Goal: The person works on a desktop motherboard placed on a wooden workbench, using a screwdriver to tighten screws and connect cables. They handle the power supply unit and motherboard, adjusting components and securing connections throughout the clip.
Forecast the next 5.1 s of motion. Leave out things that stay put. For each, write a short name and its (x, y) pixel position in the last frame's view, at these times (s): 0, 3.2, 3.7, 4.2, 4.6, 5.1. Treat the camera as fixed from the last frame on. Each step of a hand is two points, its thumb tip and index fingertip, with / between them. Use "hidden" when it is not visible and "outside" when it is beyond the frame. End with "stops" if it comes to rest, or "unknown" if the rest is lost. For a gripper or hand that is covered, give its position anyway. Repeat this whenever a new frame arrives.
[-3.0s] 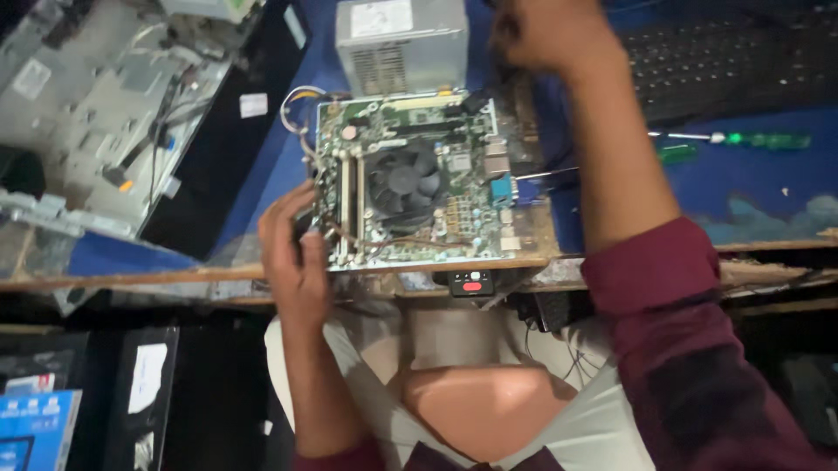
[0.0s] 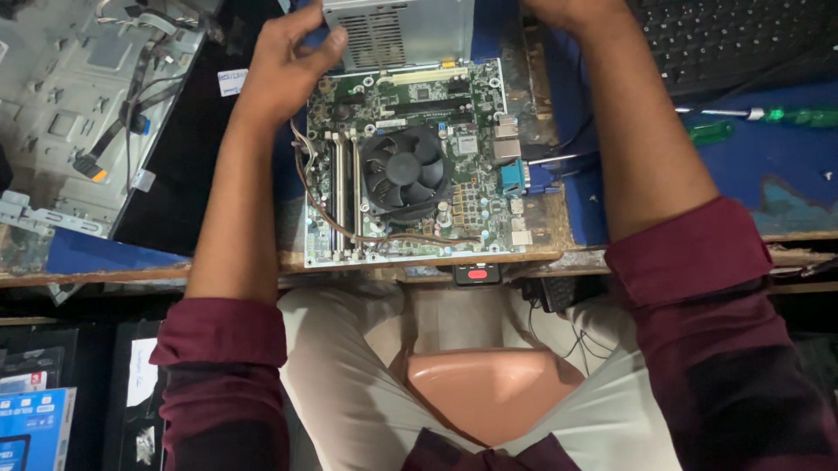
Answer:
large green-handled screwdriver: (697, 136) (680, 34) outside (155, 145) (175, 139) (179, 134)
left hand: (345, 38)/(352, 18) (554, 117)/(549, 104) (332, 51)/(330, 63) (262, 172)/(275, 183) (268, 165)/(279, 173) (271, 165)/(283, 175)

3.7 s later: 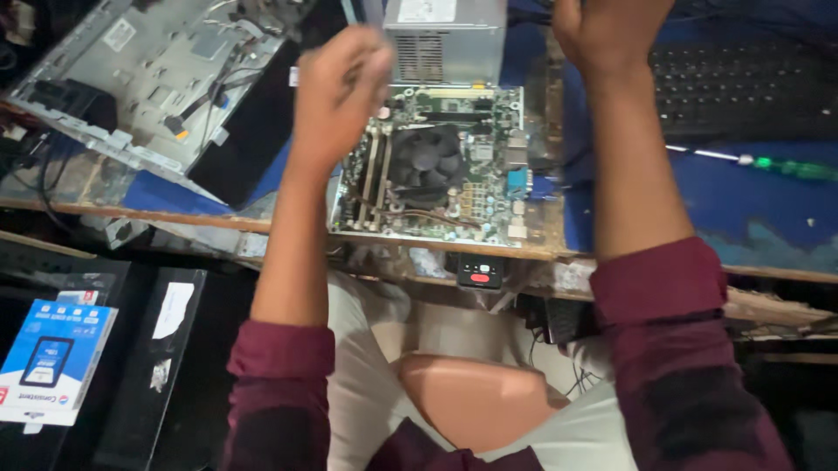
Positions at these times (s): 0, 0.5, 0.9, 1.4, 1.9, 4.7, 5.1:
large green-handled screwdriver: (373, 16) (233, 112) (249, 110) (253, 106) (253, 104) (316, 112) hidden
left hand: (384, 59)/(381, 69) (309, 152)/(317, 164) (315, 147)/(322, 156) (317, 147)/(325, 158) (311, 144)/(319, 155) (341, 186)/(324, 185) (355, 4)/(343, 0)

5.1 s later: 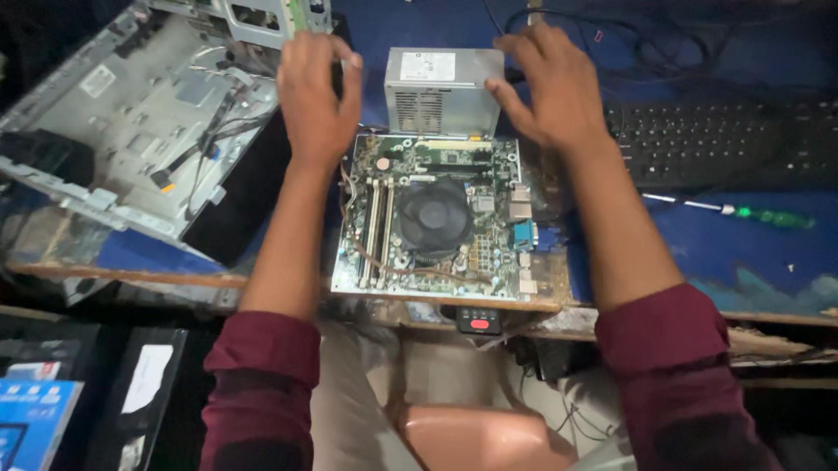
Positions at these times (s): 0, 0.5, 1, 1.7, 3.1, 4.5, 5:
left hand: (355, 60)/(343, 57) (387, 103)/(382, 82) (376, 102)/(381, 83) (381, 140)/(384, 132) (389, 163)/(394, 148) (391, 155)/(393, 140) (387, 155)/(393, 141)
right hand: (493, 83)/(505, 46) (490, 95)/(505, 45) (522, 76)/(522, 76) (526, 89)/(520, 67) (526, 87)/(520, 67) (543, 64)/(534, 47) (545, 64)/(535, 47)

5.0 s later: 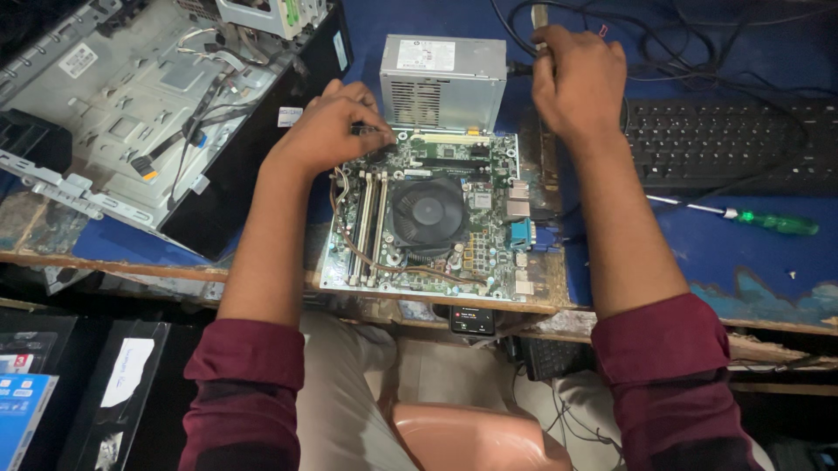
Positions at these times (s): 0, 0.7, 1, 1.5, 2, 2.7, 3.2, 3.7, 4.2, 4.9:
left hand: (382, 147)/(389, 133) (384, 145)/(387, 133) (382, 146)/(390, 134) (381, 145)/(391, 133) (384, 117)/(369, 65) (387, 125)/(385, 62) stops
right hand: (548, 57)/(538, 39) (548, 59)/(538, 42) (549, 58)/(538, 40) (541, 55)/(536, 41) (511, 55)/(520, 40) (505, 66)/(505, 46) stops

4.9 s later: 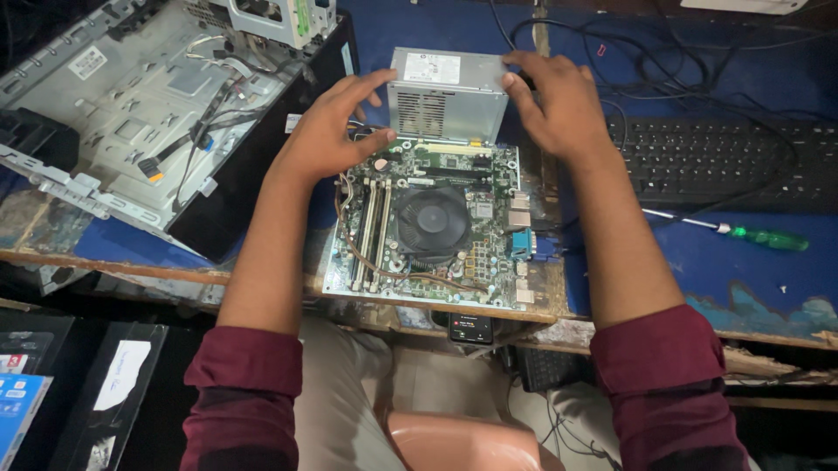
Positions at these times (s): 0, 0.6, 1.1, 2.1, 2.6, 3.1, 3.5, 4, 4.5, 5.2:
left hand: (393, 141)/(391, 74) (392, 140)/(389, 74) (391, 141)/(391, 74) (353, 121)/(374, 69) (383, 125)/(377, 89) (391, 133)/(382, 91) (389, 131)/(382, 87) (370, 101)/(376, 80) (352, 81)/(369, 81) (353, 85)/(369, 92)
right hand: (509, 82)/(508, 60) (507, 82)/(508, 60) (506, 81)/(508, 59) (507, 81)/(508, 59) (502, 83)/(508, 60) (492, 100)/(503, 65) (496, 94)/(504, 64) (505, 88)/(505, 61) stops

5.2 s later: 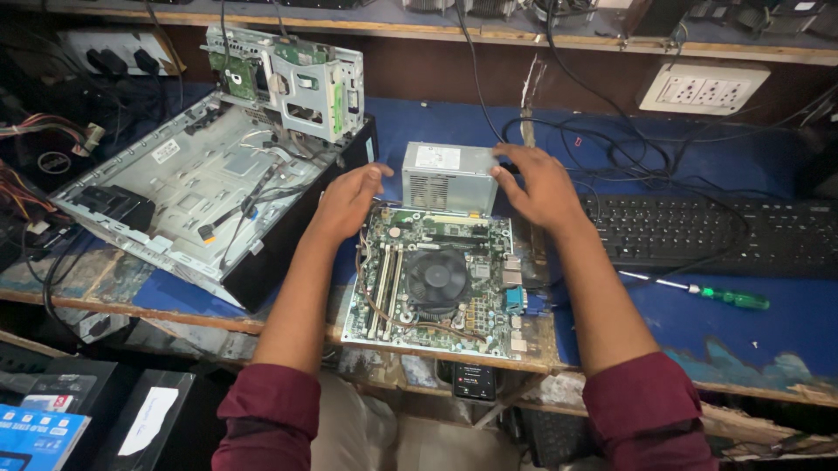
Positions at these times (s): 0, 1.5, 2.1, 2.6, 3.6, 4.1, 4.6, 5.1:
left hand: (374, 169)/(386, 174) (381, 172)/(388, 172) (383, 173)/(388, 173) (384, 173)/(389, 175) (384, 172)/(389, 176) (400, 187)/(403, 149) (408, 191)/(419, 163) (409, 181)/(419, 167)

